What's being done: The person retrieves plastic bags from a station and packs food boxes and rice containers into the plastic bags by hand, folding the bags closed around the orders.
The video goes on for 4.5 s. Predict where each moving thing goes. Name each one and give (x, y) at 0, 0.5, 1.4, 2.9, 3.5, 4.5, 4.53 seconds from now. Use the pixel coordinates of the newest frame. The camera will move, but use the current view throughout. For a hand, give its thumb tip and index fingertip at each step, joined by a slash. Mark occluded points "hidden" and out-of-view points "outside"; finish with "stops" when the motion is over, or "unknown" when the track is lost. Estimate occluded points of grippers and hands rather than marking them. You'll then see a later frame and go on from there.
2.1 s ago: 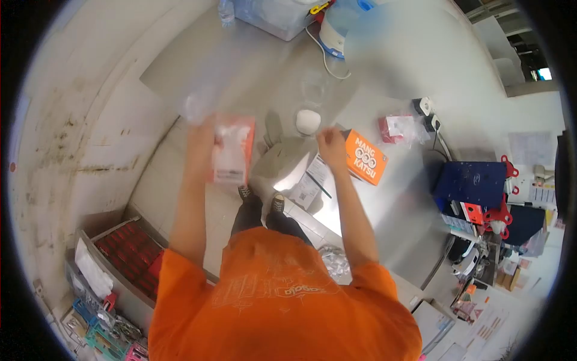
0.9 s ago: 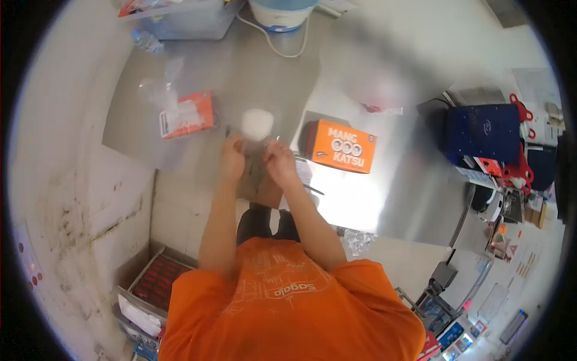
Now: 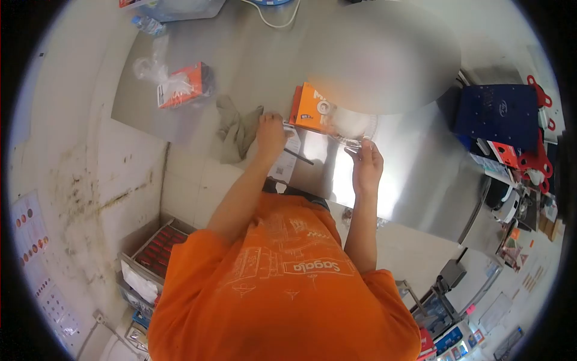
clear plastic container of rice: (351, 121) (381, 119) (339, 102) (330, 120) (332, 116) (357, 108) (360, 109)
white paper receipt: (286, 159) (255, 125) (321, 138) (301, 173) (303, 184) (321, 167) (322, 168)
left hand: (292, 132)/(280, 121) (260, 103)/(263, 96) (326, 125)/(297, 94) (270, 200)/(254, 183) (306, 183)/(309, 175) (312, 138)/(315, 118) (317, 139)/(320, 120)
right hand: (367, 140)/(358, 138) (391, 146)/(382, 142) (351, 125)/(349, 127) (352, 133)/(345, 141) (302, 174)/(304, 175) (374, 129)/(366, 132) (378, 130)/(370, 132)

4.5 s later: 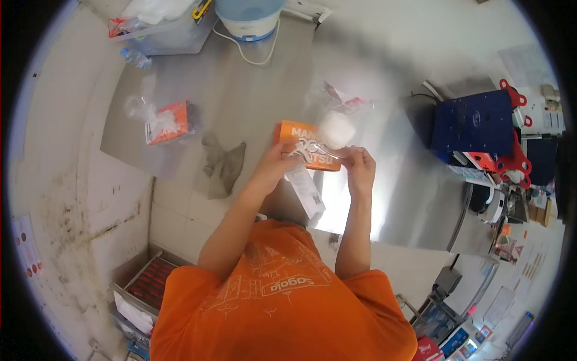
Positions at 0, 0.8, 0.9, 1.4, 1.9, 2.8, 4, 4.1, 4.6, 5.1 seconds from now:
clear plastic container of rice: (336, 130) (353, 139) (349, 139) (343, 135) (358, 144) (355, 141) (320, 148) stops
white paper receipt: (305, 185) (306, 175) (309, 160) (301, 173) (322, 159) (309, 151) hidden hidden hidden hidden
left hand: (299, 160)/(301, 142) (316, 156)/(309, 138) (312, 149)/(300, 129) (302, 155)/(302, 137) (325, 157)/(328, 150) (307, 144)/(302, 131) (233, 239)/(237, 237) (205, 250)/(225, 241) (194, 348)/(199, 349) (202, 352)/(202, 352)
right hand: (354, 147)/(347, 150) (367, 157)/(361, 160) (362, 156)/(356, 158) (356, 153)/(350, 156) (369, 163)/(362, 165) (366, 159)/(360, 162) (307, 185)/(316, 175) (198, 266)/(196, 236) (185, 307)/(186, 301) (134, 319)/(133, 316)

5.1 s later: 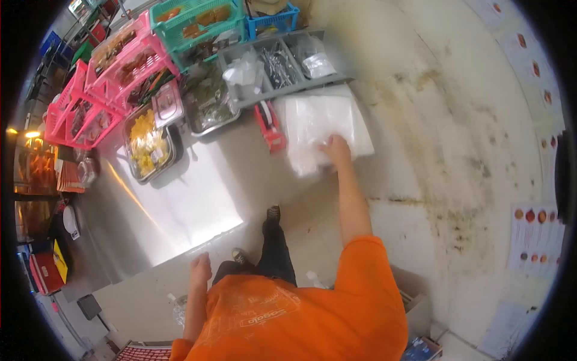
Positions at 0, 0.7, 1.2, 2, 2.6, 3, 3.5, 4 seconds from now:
large clear plastic bag: (320, 126) (319, 120) (340, 161) (267, 284) (266, 324) (311, 348) outside outside
left hand: (206, 253)/(207, 261) (321, 156)/(319, 138) (277, 137)/(295, 131) (238, 270)/(237, 267) (254, 265)/(243, 271) (298, 309)/(303, 309) (291, 339)/(294, 339) outside
right hand: (325, 143)/(329, 144) (335, 137)/(335, 139) (433, 146)/(424, 156) (337, 278)/(338, 283) (292, 351)/(289, 356) (326, 359)/outside outside outside

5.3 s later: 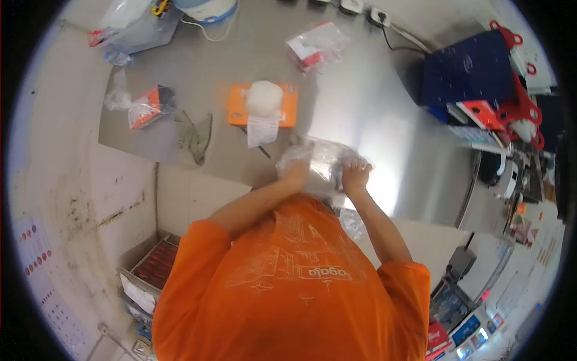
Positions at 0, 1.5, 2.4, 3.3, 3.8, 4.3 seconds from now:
clear plastic container of rice: (264, 97) (263, 99) (260, 102) (338, 172) (341, 172) (334, 177)
stack of food boxes with orange Mang Katsu top: (262, 106) (262, 106) (260, 105) (322, 170) stops
white paper receipt: (262, 129) (262, 129) (261, 132) (322, 219) stops
large clear plastic bag: (323, 165) (306, 145) (306, 145) (317, 161) (331, 158) (316, 160)
left hand: (304, 167)/(302, 161) (240, 111)/(246, 118) (232, 93)/(235, 88) (339, 196)/(350, 153) (341, 196)/(353, 158) (284, 154)/(282, 154)
right hand: (342, 185)/(345, 159) (283, 102)/(279, 109) (280, 80)/(287, 82) (355, 160)/(355, 160) (363, 169)/(364, 168) (328, 204)/(334, 166)

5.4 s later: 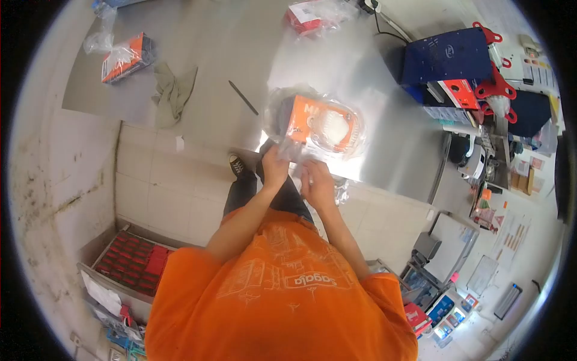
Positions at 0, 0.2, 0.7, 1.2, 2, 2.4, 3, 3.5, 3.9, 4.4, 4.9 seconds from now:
large clear plastic bag: (311, 126) (311, 128) (310, 141) hidden hidden hidden hidden hidden hidden hidden hidden
small clear plastic bag: hidden hidden hidden hidden (132, 343) (139, 344) (146, 347) (134, 348) (144, 342) (130, 339) (132, 336)
left hand: (289, 154)/(288, 148) (288, 170)/(287, 166) (310, 170)/(307, 171) (147, 333)/(146, 324) (132, 347)/(134, 345) (143, 349)/(143, 346) (145, 347)/(147, 346) (133, 345)/(138, 352) (150, 345)/(151, 347) (131, 340)/(132, 341) (134, 336)/(135, 336)
right hand: (305, 172)/(308, 163) (297, 160)/(297, 154) (322, 184)/(321, 182) (162, 258)/(161, 252) (128, 343)/(126, 343) (128, 339)/(125, 338) (131, 340)/(131, 338) (128, 342)/(127, 339) (128, 340)/(127, 336) (125, 338)/(125, 336) (129, 336)/(128, 336)

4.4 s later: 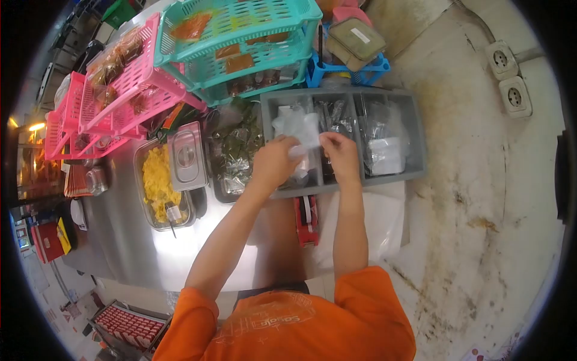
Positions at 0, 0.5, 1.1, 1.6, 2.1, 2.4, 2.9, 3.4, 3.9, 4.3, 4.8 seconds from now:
small clear plastic bag: (302, 146) (294, 160) (297, 145) (305, 140) (323, 152) (304, 151) (301, 151) (434, 192) (177, 301) outside outside
left hand: (295, 158)/(294, 142) (288, 160)/(288, 149) (286, 169)/(268, 158) (298, 152)/(287, 140) (300, 155)/(293, 142) (308, 155)/(301, 146) (293, 144)/(282, 141) (303, 155)/(299, 153) (181, 301)/(184, 288) outside outside
right hand: (321, 138)/(321, 139) (303, 166)/(308, 156) (303, 160)/(309, 161) (313, 157)/(318, 159) (348, 145)/(336, 170) (343, 140)/(329, 167) (319, 154)/(320, 151) (459, 243)/(455, 224) (189, 332)/(182, 326) outside outside

